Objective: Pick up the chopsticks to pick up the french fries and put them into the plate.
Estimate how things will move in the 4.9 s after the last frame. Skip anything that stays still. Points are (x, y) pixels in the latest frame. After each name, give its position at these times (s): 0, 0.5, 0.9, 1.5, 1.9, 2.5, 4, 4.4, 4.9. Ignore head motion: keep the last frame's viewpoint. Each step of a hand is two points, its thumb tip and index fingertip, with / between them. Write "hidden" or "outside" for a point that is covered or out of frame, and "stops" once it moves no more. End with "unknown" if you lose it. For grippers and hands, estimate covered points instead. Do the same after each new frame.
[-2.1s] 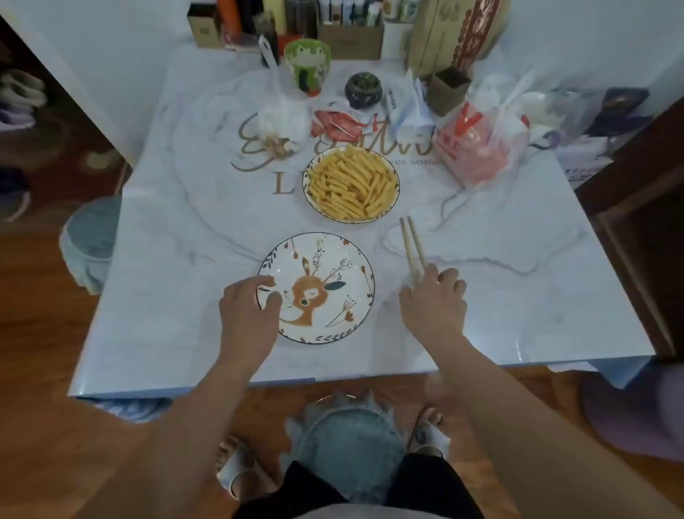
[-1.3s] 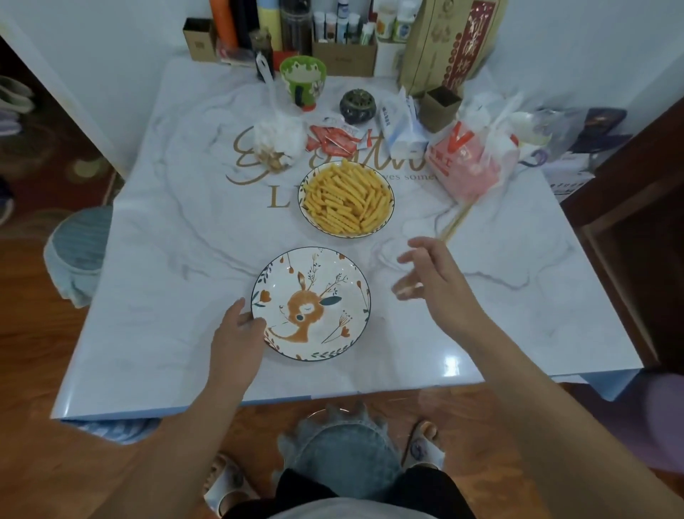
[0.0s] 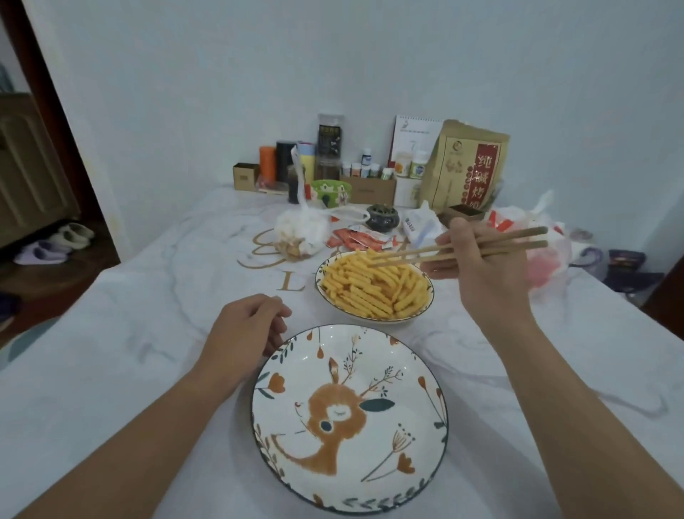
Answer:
wooden chopsticks: (460, 249) (457, 269) (457, 272) (451, 264) (444, 284) (488, 261) (473, 262) (446, 290) (441, 297)
long french fry: hidden hidden hidden (384, 259) (347, 333) (356, 346) stops
left hand: (274, 302)/(289, 320) (278, 299)/(291, 318) (282, 302)/(295, 318) (280, 307)/(294, 321) (259, 302)/(277, 310) (286, 309)/(301, 323) (285, 308)/(292, 330) (259, 292)/(274, 311) (261, 294)/(276, 312)
right hand: (456, 220)/(437, 240) (453, 240)/(438, 259) (452, 241)/(438, 253) (449, 235)/(433, 250) (453, 239)/(423, 279) (498, 230)/(468, 247) (488, 232)/(451, 254) (465, 238)/(437, 281) (438, 258)/(434, 288)

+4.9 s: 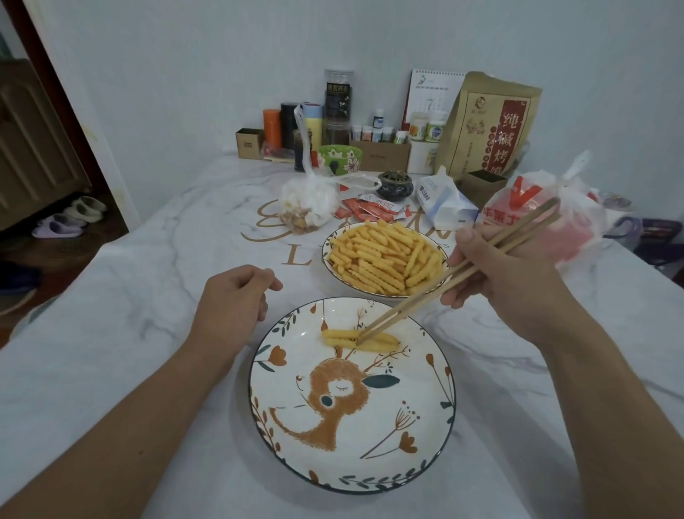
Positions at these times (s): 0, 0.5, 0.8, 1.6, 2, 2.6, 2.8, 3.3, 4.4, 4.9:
wooden chopsticks: (460, 273) (520, 231) (527, 240) (461, 273) (459, 272) (455, 276) (462, 266) (550, 246) (466, 282) (453, 286)
left hand: (263, 269)/(279, 288) (268, 273)/(282, 291) (266, 272)/(281, 291) (267, 273)/(282, 292) (268, 274)/(283, 292) (274, 286)/(296, 285) (271, 308)/(306, 291) (264, 309)/(294, 297) (262, 302)/(291, 289) (266, 301)/(294, 291)
right hand: (458, 230)/(452, 263) (543, 192)/(504, 219) (559, 192)/(513, 224) (472, 209)/(452, 261) (469, 212)/(448, 260) (460, 218)/(448, 262) (485, 208)/(463, 250) (595, 196)/(536, 233) (469, 224)/(459, 267) (457, 234)/(452, 274)

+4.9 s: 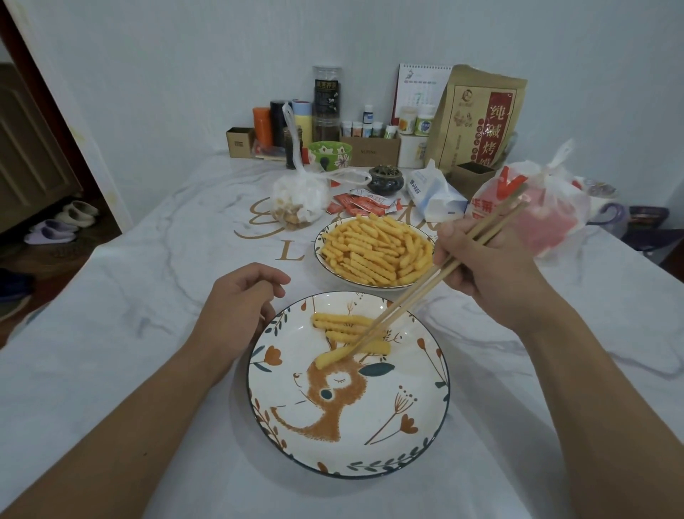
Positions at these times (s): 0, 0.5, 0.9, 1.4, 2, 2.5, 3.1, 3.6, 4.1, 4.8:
wooden chopsticks: (438, 273) (443, 267) (477, 228) (478, 235) (461, 249) (479, 232) (470, 239) (442, 270) (438, 275) (469, 236)
right hand: (441, 222)/(437, 261) (451, 212)/(448, 252) (502, 182)/(468, 218) (490, 193)/(454, 230) (477, 196)/(452, 240) (508, 189)/(461, 225) (496, 194)/(450, 234) (463, 199)/(440, 255) (443, 217)/(440, 261) (487, 199)/(451, 231)

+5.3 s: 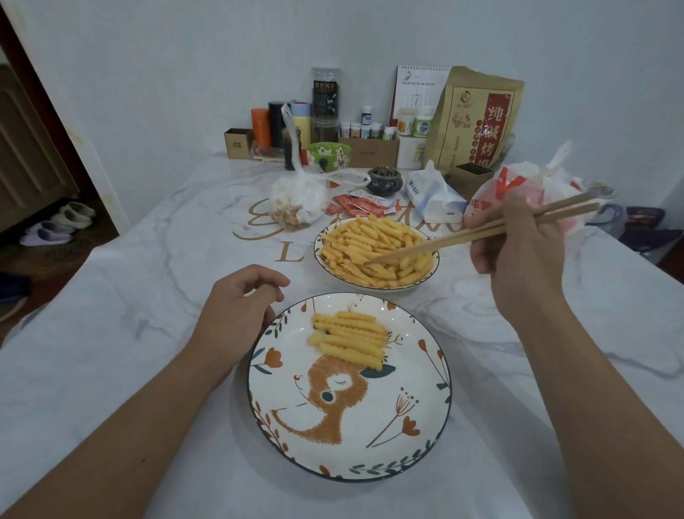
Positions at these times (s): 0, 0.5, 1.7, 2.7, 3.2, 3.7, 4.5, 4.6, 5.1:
wooden chopsticks: (481, 232) (442, 272) (447, 276) (463, 230) (406, 268) (470, 241) (466, 254) (453, 261) (440, 268)
crinkle-cut french fry: hidden (347, 391) (367, 359) (366, 365) stops
crinkle-cut french fry: hidden hidden hidden hidden hidden hidden (363, 331) (359, 341) (352, 346)
left hand: (264, 292)/(285, 286) (265, 293)/(285, 287) (265, 294)/(286, 288) (252, 290)/(272, 281) (249, 290)/(267, 279) (256, 290)/(278, 284) stops
right hand: (515, 188)/(469, 225) (439, 214)/(433, 266) (449, 215)/(451, 259) (499, 192)/(452, 223) (436, 210)/(410, 252) (482, 198)/(454, 230) (497, 182)/(473, 235) (477, 188)/(455, 245) (462, 200)/(441, 253)

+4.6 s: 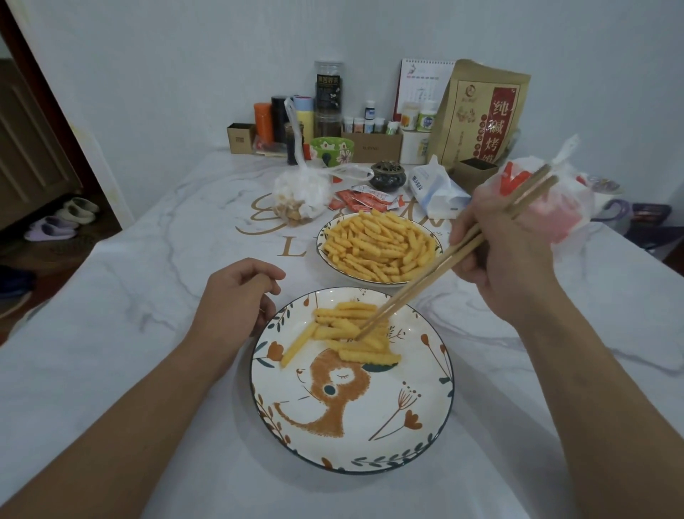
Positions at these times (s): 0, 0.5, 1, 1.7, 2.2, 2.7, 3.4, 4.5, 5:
wooden chopsticks: (456, 255) (444, 262) (486, 230) (485, 233) (480, 235) (444, 257) (457, 233) (415, 285) (404, 278)
crinkle-cut french fry: hidden hidden hidden hidden hidden (326, 330) (304, 349) stops
crinkle-cut french fry: hidden hidden hidden hidden hidden hidden hidden (323, 383) (298, 372)
right hand: (482, 181)/(459, 239) (466, 193)/(445, 247) (510, 184)/(472, 222) (507, 186)/(472, 226) (497, 185)/(459, 228) (486, 182)/(449, 241) (476, 193)/(442, 225) (439, 204)/(412, 265) (408, 217)/(396, 268)

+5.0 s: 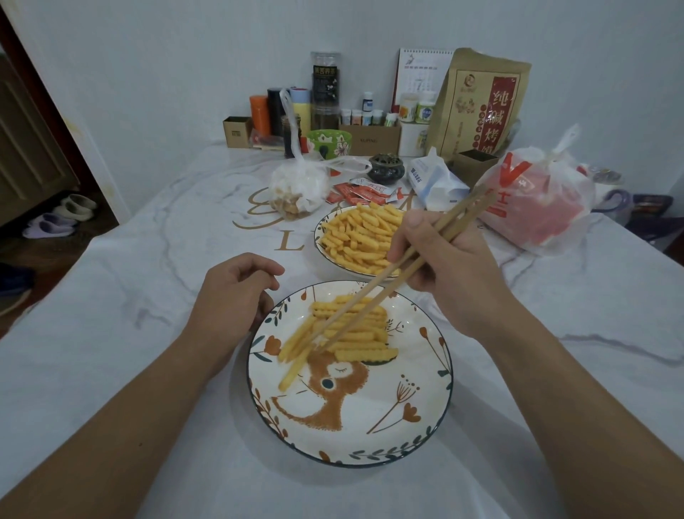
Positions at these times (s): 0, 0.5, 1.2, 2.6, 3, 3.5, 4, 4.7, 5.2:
wooden chopsticks: (402, 270) (406, 269) (449, 232) (434, 268) (443, 267) (475, 218) (413, 228) (437, 226) (465, 217)
dark-tipped french fry: hidden hidden hidden (347, 371) (365, 372) (372, 364) stops
right hand: (405, 208)/(393, 260) (434, 195)/(415, 248) (463, 198)/(434, 227) (438, 198)/(431, 253) (440, 200)/(446, 249) (503, 176)/(470, 208) (414, 195)/(402, 228) (442, 187)/(423, 224) (490, 187)/(451, 214)

